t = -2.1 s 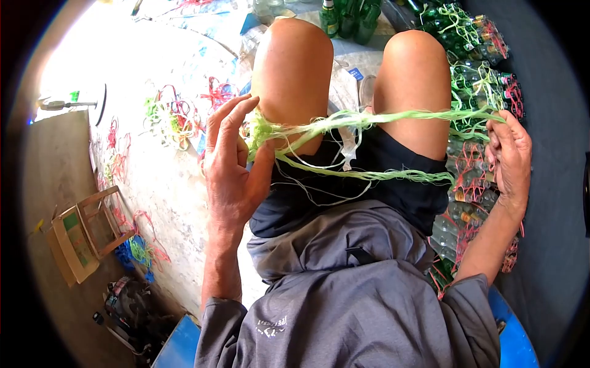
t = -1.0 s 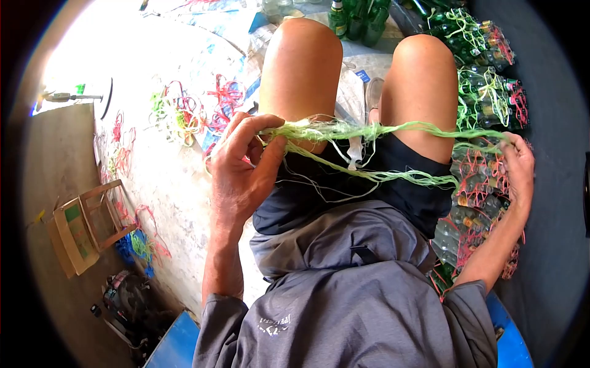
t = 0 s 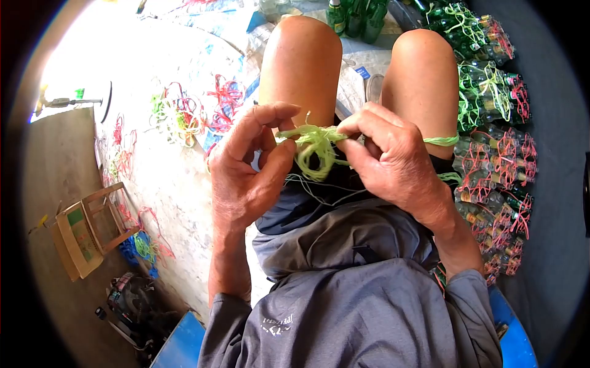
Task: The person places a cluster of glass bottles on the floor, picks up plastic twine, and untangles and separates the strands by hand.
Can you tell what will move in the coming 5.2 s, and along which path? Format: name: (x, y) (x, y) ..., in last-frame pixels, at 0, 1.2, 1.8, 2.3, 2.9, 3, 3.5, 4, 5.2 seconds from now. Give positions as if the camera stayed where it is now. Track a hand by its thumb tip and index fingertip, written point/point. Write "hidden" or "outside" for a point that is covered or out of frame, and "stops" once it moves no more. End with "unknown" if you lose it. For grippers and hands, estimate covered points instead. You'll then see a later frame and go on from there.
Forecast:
light green plastic twine: (318, 140) (347, 143) (345, 144) (341, 145) (344, 143) (345, 144) (320, 149) (304, 148) (332, 125)
left hand: (289, 142)/(291, 111) (277, 109)/(283, 86) (227, 107)/(234, 84) (168, 118)/(168, 95) (145, 128)/(139, 119) (144, 127)/(138, 119) (153, 127)/(147, 107) (148, 134)/(143, 105) (269, 164)/(269, 139)
right hand: (349, 140)/(347, 133) (375, 141)/(369, 136) (374, 146)/(368, 141) (379, 148)/(373, 144) (379, 147)/(374, 143) (380, 147)/(373, 142) (340, 162)/(348, 145) (320, 156)/(329, 149) (349, 124)/(349, 119)

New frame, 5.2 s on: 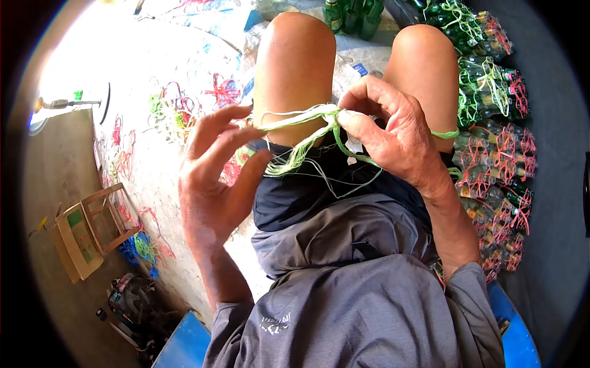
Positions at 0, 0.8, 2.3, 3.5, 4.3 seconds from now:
light green plastic twine: (328, 117) (319, 132) (352, 139) (362, 149) (360, 149)
left hand: (265, 157)/(265, 132) (310, 134)/(308, 126) (305, 133)/(309, 129) (347, 170)/(347, 150) (316, 142)/(321, 139)
right hand: (345, 116)/(345, 112) (330, 139)/(334, 130) (366, 125)/(360, 126) (384, 133)/(372, 131) (397, 146)/(386, 142)

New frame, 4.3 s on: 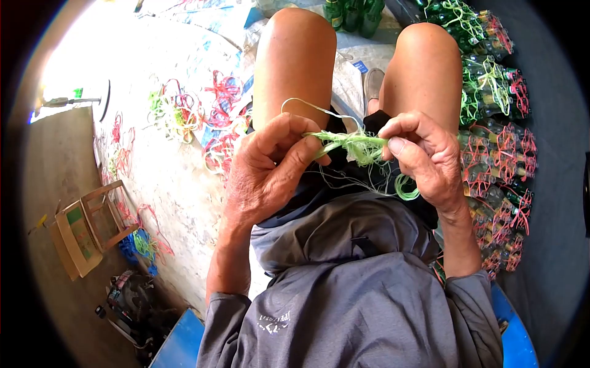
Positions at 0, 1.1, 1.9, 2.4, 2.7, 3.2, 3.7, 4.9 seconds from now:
light green plastic twine: (358, 144) (341, 146) (326, 141) (335, 156) (344, 154) (349, 150) (356, 156) (381, 154)
left hand: (313, 137)/(319, 134) (264, 142)/(268, 128) (173, 146)/(179, 124) (281, 223)/(281, 216) (342, 256)/(357, 240) (313, 179)/(322, 149) (324, 169)/(335, 146) (351, 154)/(342, 157)
right hand: (396, 141)/(385, 137) (388, 144)/(389, 147) (386, 142)/(387, 143) (413, 154)/(410, 142) (339, 201)/(331, 213) (366, 185)/(360, 179) (385, 173)/(386, 159) (438, 133)/(430, 169)

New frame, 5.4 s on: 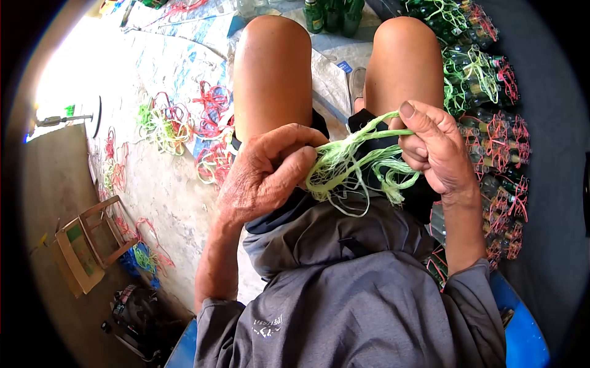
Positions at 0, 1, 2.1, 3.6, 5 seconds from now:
light green plastic twine: (347, 158) (368, 155) (362, 152) (373, 160) (349, 129)
left hand: (312, 150)/(322, 147) (331, 162)/(331, 155) (342, 156)/(361, 128) (342, 160)/(339, 157) (331, 139)/(337, 136)
right hand: (409, 104)/(398, 130) (411, 121)/(408, 128) (387, 146)/(379, 144) (462, 110)/(457, 151) (401, 140)/(387, 145)

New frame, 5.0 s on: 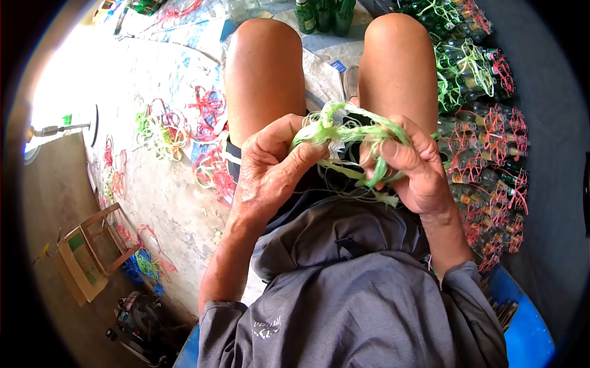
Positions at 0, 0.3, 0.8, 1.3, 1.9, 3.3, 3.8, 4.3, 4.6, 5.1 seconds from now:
light green plastic twine: (339, 131) (347, 121) (354, 131) (357, 145) (379, 143) (416, 128) (432, 137) (421, 119) (423, 105) (428, 89)
left hand: (322, 141)/(328, 138) (306, 129)/(316, 131) (315, 138)/(317, 137) (300, 147)/(296, 154) (317, 163)/(305, 178) (235, 138)/(243, 156) (248, 150)/(250, 166) (189, 138)/(195, 132) (186, 131)/(183, 116) (149, 113)/(155, 116)
right hand: (392, 139)/(378, 145) (399, 125)/(384, 129) (417, 117)/(397, 123) (441, 132)/(440, 156) (472, 77)/(467, 114) (532, 100)/(527, 124) (531, 103)/(528, 126) (540, 111)/(535, 131) (542, 107)/(535, 114) (558, 133)/(553, 134)

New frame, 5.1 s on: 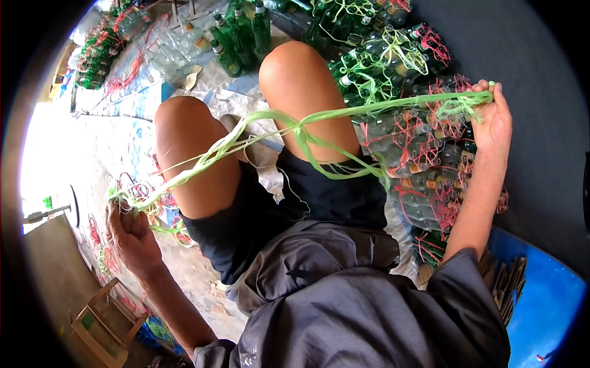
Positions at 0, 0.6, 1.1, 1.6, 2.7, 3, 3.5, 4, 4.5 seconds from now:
light green plastic twine: (300, 126) (291, 142) (302, 146) (328, 153) (312, 130) (312, 146) (307, 188) (284, 241) (291, 219)
left hand: (113, 208)/(118, 210) (115, 199)/(122, 193) (106, 202)/(112, 199) (137, 192)/(127, 178) (288, 155)/(280, 142) (283, 152)/(279, 145) (274, 148)/(268, 145) (268, 150)/(267, 142) (262, 147)/(269, 137)
right hand: (497, 85)/(492, 88) (502, 94)/(496, 96) (506, 103)/(502, 103) (515, 84)/(508, 82) unknown

